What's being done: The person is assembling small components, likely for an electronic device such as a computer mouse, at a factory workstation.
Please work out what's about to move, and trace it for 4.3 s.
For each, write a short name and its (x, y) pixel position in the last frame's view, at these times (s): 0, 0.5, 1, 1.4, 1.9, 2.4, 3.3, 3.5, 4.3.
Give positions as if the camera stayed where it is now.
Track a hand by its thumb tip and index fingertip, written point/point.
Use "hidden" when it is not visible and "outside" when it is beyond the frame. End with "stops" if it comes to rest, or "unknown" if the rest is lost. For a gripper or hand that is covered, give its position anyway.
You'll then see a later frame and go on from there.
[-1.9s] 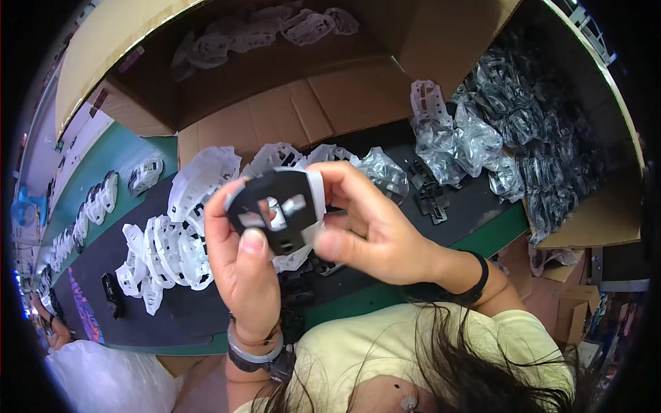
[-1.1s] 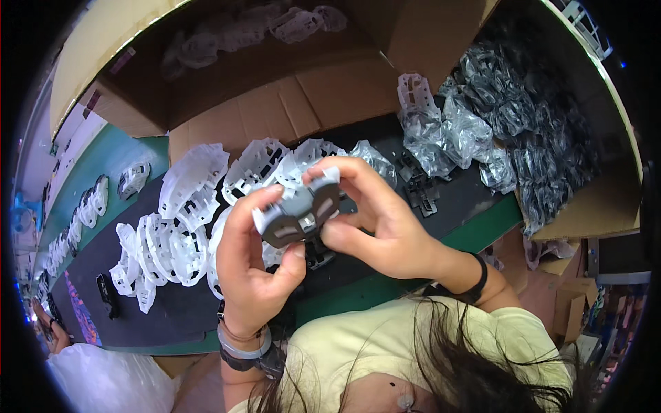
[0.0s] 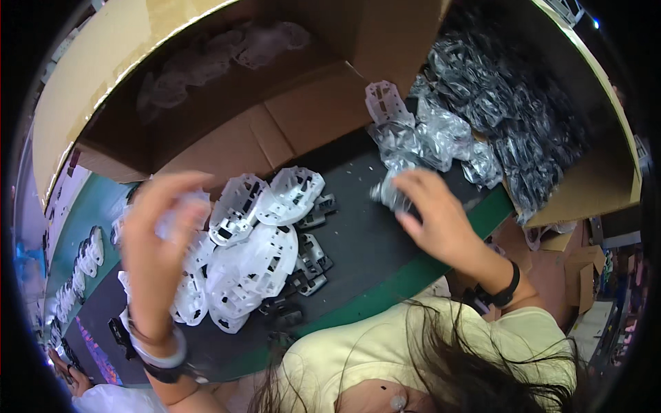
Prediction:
white plastic mouse shell: (290, 195) (250, 172) (239, 261) (226, 251) (247, 242) (270, 262) (115, 237) (107, 245) (107, 245)
black slotted plastic cover: hidden (417, 199) (276, 222) (267, 237) (255, 232) (281, 261) (116, 216) (106, 225) (106, 225)
white plastic mouse shell: (263, 256) (263, 256) (263, 256) (263, 256) (263, 256) (263, 256) (263, 256) (263, 256) (211, 227)
black slotted plastic cover: hidden hidden hidden hidden hidden hidden (322, 236) (330, 232) (359, 215)
left hand: (202, 205)/(198, 180) (224, 186)/(226, 170) (242, 290)/(211, 223) (240, 317)/(206, 227) (258, 275)/(214, 218) (261, 326)/(242, 253) (109, 208)/(106, 201) (97, 204)/(87, 195) (224, 262)/(167, 219)
right hand: (405, 214)/(400, 180) (425, 221)/(439, 195) (298, 213)/(288, 211) (271, 233)/(273, 232) (275, 261)/(266, 201) (309, 283)/(274, 231) (338, 243)/(325, 212) (290, 266)/(241, 241) (369, 215)/(359, 203)

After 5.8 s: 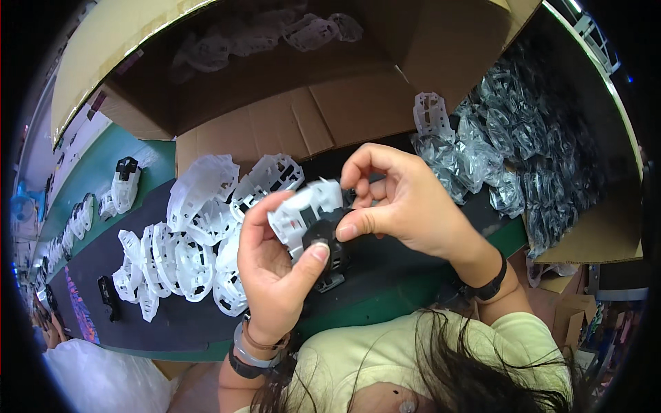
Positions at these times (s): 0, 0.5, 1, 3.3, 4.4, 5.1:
white plastic mouse shell: (307, 214) (316, 219) (309, 211) (136, 179) stops
black slotted plastic cover: (326, 235) (329, 234) (299, 216) hidden (132, 167) (132, 167)
white plastic mouse shell: (200, 185) (200, 185) (200, 185) (172, 188) (266, 196) (288, 232)
black slotted plastic cover: hidden hidden hidden (396, 204) (316, 247) (281, 226)
left hand: (321, 249)/(285, 189) (326, 280)/(299, 189) (309, 260)/(275, 183) (171, 204)/(156, 185) (269, 248)/(234, 171) (284, 253)/(290, 208)
right hand: (340, 237)/(347, 188) (345, 210)/(346, 179) (323, 237)/(321, 182) (405, 211)/(393, 195) (350, 216)/(330, 179) (309, 189)/(301, 141)

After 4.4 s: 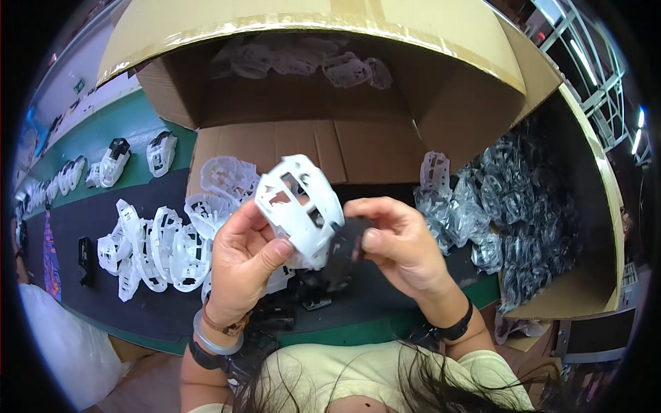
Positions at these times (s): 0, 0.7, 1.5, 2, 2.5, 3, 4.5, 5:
white plastic mouse shell: (299, 206) (317, 238) (321, 231) (313, 252) (165, 163) (177, 161) stops
black slotted plastic cover: (344, 253) (320, 230) (322, 231) (313, 259) (171, 145) (182, 144) stops
white plastic mouse shell: (285, 199) (285, 199) (285, 199) (285, 199) (285, 199) (310, 201) (327, 243) (327, 231)
black slotted plastic cover: hidden hidden hidden hidden hidden (366, 247) (327, 246) (328, 241)
left hand: (289, 251)/(269, 178) (296, 260)/(308, 223) (305, 275)/(298, 211) (278, 262)/(309, 225) (156, 144)/(158, 133) (302, 215)/(291, 198) (307, 280)/(313, 225) (295, 254)/(302, 226)
right hand: (363, 239)/(351, 206) (333, 210)/(331, 169) (329, 266)/(324, 206) (313, 282)/(301, 257) (367, 257)/(368, 237) (369, 256)/(382, 255) (335, 272)/(347, 220) (336, 262)/(341, 230)

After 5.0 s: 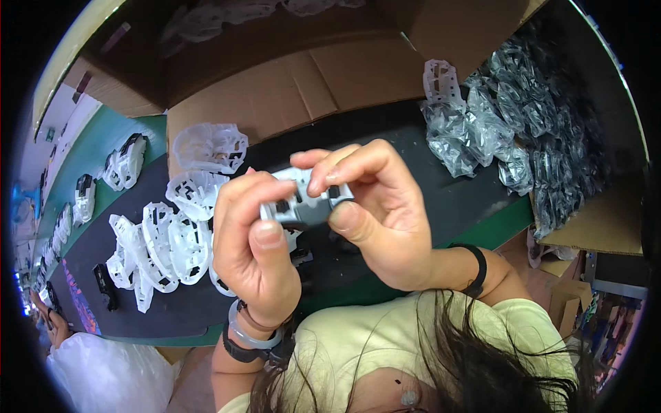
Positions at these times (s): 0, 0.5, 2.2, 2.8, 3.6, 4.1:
white plastic mouse shell: (305, 194) (157, 154) (141, 158) stops
black slotted plastic cover: (308, 210) (157, 134) (140, 141) stops
white plastic mouse shell: (210, 148) (210, 148) (289, 221) (300, 195) (325, 174) (329, 201)
black slotted plastic cover: (351, 227) (351, 227) (282, 187) (308, 199) (313, 172) (328, 213)
left hand: (275, 232)/(284, 187) (133, 132)/(134, 125) (312, 233)/(289, 154) (309, 222)/(280, 166) (318, 214)/(269, 129) (288, 239)/(268, 179)
right hand: (334, 227)/(332, 182) (368, 229)/(380, 192) (305, 182)/(290, 131) (338, 173)/(339, 140) (339, 204)/(343, 144) (341, 240)/(327, 216)

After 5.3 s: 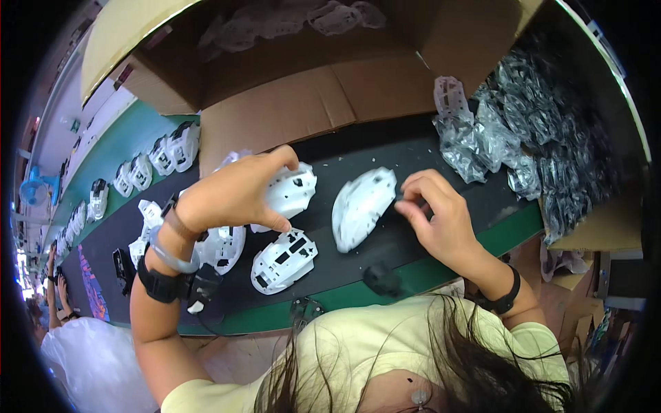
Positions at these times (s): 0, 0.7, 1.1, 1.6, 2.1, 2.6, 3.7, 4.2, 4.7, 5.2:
white plastic mouse shell: (287, 191) (337, 178) (336, 152) (332, 161) (340, 168) (340, 159) (187, 130) stops
black slotted plastic cover: (415, 205) (375, 199) (346, 171) (321, 171) (332, 173) (341, 174) (194, 104) stops
white plastic mouse shell: (362, 209) (362, 209) (362, 209) (362, 209) (362, 209) (362, 209) (342, 148) (324, 170) stops
black slotted plastic cover: (382, 279) (382, 279) (382, 279) (382, 279) (382, 279) (382, 279) (395, 161) (349, 159) (325, 164) (322, 171)
left hand: (283, 235)/(286, 179) (291, 185)/(310, 141) (337, 201)/(318, 142) (333, 214)/(296, 137) (332, 217)/(312, 143) (319, 196)/(310, 171) (335, 176)/(329, 122) (306, 203)/(298, 151) (307, 200)/(305, 147) (319, 205)/(301, 158)
right hand: (398, 210)/(407, 202) (382, 184)/(376, 171) (360, 163)/(356, 148) (347, 199)/(345, 148) (349, 207)/(349, 153) (364, 192)/(342, 169) (417, 160)/(408, 147) (374, 140)/(365, 135) (352, 149)/(328, 148) (344, 193)/(340, 138)

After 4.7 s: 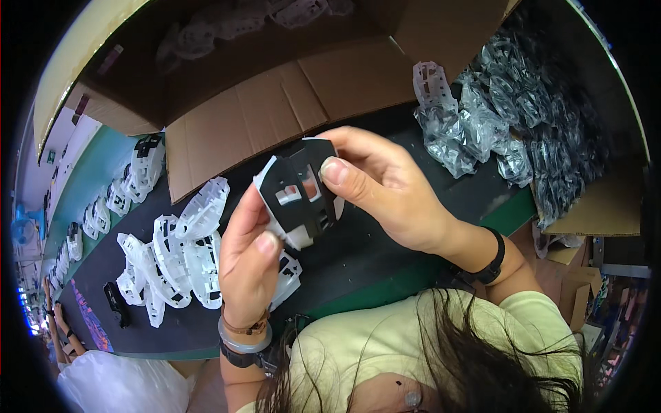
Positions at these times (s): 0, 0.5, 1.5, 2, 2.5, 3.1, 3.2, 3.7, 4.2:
white plastic mouse shell: (292, 196) (294, 195) (138, 159) (148, 171) stops
black slotted plastic cover: (297, 190) (297, 197) (114, 138) (144, 151) stops
white plastic mouse shell: (286, 279) (286, 279) (286, 279) (286, 279) (267, 250) (280, 198) (281, 202) (296, 199) (306, 219)
black slotted plastic cover: (295, 326) (295, 326) (295, 326) (367, 233) (384, 213) (298, 210) (299, 212) (285, 196) (309, 231)
left hand: (283, 232)/(275, 167) (298, 231)/(272, 179) (108, 165)/(117, 146) (135, 155)/(126, 142) (276, 285)/(242, 236) (324, 265)/(248, 174) (325, 266)/(267, 177) (297, 243)/(257, 171) (290, 263)/(283, 200)
right hand: (325, 173)/(300, 169) (323, 217)/(312, 156) (285, 272)/(252, 234) (370, 273)/(360, 261) (379, 209)/(382, 200) (320, 185)/(326, 181) (320, 186)/(329, 169) (309, 220)/(302, 166) (326, 237)/(302, 209)

